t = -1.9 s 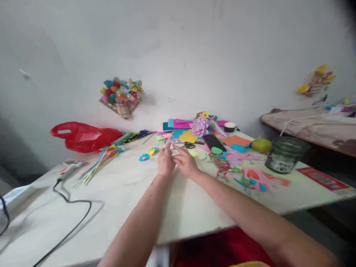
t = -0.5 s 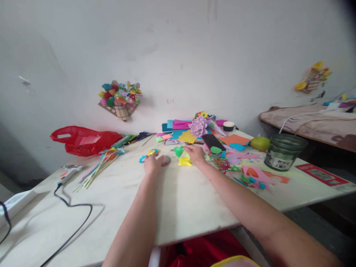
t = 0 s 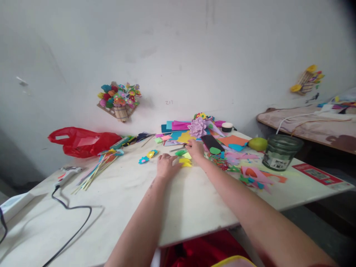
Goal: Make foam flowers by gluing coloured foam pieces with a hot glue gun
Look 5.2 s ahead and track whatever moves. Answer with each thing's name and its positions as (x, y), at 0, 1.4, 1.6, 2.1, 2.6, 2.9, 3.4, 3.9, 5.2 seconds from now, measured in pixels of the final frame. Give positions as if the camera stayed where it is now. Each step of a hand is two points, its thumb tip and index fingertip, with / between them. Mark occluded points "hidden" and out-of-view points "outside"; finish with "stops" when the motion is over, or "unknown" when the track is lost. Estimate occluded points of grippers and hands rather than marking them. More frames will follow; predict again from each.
bright yellow foam petal: (185, 162) (177, 160) (177, 160) (176, 160) stops
thin rolling stick: (177, 149) (178, 155) (177, 155) (178, 157) (178, 157) hidden hidden hidden (176, 150)
right hand: (187, 146)/(188, 142) (179, 155)/(181, 157) (180, 156)/(180, 157) (179, 157)/(179, 158) (179, 159)/(179, 160) (178, 159)/(178, 161) (177, 162)/(177, 162) stops

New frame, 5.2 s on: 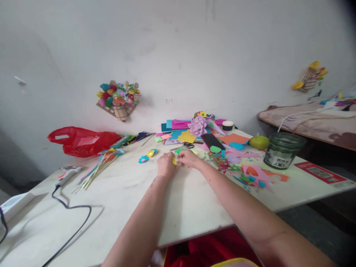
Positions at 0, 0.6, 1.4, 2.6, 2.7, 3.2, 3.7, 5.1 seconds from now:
left hand: (176, 162)/(173, 158) (179, 163)/(174, 158) (180, 166)/(176, 153) (174, 168)/(175, 153) (174, 166)/(175, 152) (173, 161)/(174, 153) (175, 166)/(178, 162) (182, 157)/(180, 162)
right hand: (178, 161)/(178, 161) (180, 158)/(177, 156) (177, 166)/(174, 161) (171, 163)/(173, 163) (171, 162)/(174, 162) (176, 151)/(176, 152) (175, 156)/(173, 157) (178, 152)/(179, 153)

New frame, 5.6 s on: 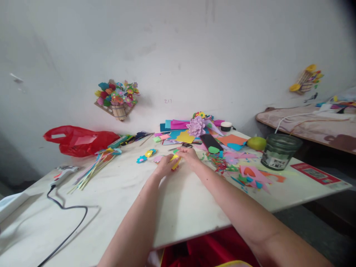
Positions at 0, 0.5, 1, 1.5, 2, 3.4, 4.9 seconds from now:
left hand: (180, 158)/(178, 162) (180, 156)/(180, 160) (177, 156)/(179, 158) (177, 157)/(180, 158) (177, 157)/(180, 156) (169, 160)/(172, 152) (174, 161)/(172, 152)

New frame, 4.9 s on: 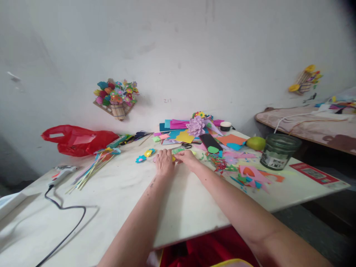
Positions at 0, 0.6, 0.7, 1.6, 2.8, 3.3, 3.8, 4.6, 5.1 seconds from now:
bright yellow foam petal: (174, 159) (174, 158) (174, 158) (181, 162) (181, 162) hidden hidden hidden hidden
pale yellow foam petal: hidden hidden hidden (188, 154) (179, 153) (179, 156) (179, 163) (177, 160) (175, 157)
left hand: (173, 160)/(172, 152) (176, 160)/(171, 156) (177, 161)/(172, 156) (170, 155)/(168, 152) (175, 153)/(175, 157) (178, 156)/(175, 159) (178, 158)/(178, 161) (177, 157)/(176, 159) (173, 153)/(175, 156)
right hand: (173, 155)/(174, 158) (174, 156)/(176, 158) (175, 156)/(177, 158) (192, 149)/(196, 147) (182, 148)/(181, 149) (180, 151)/(181, 153) (179, 155)/(178, 156) (179, 151)/(181, 157) (180, 147)/(182, 157)

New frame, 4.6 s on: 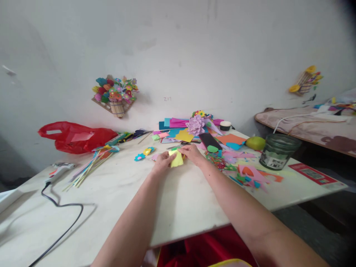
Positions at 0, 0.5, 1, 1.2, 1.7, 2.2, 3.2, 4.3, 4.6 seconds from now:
pale yellow foam petal: (176, 159) (174, 156) (173, 156) (173, 156) (171, 155) (170, 154) (169, 153) stops
left hand: (176, 156)/(175, 157) (172, 151)/(174, 154) (172, 151)/(174, 153) (172, 152)/(172, 154) (172, 152)/(171, 150) (169, 151)/(169, 151) (171, 152)/(166, 149) (167, 150)/(165, 148) (166, 149)/(166, 149)
right hand: (178, 149)/(181, 155) (179, 146)/(182, 155) (175, 155)/(180, 159) (175, 154)/(180, 158) (175, 153)/(179, 157) (177, 156)/(176, 156) (177, 153)/(176, 151) (172, 154)/(170, 153) (171, 155)/(171, 155)

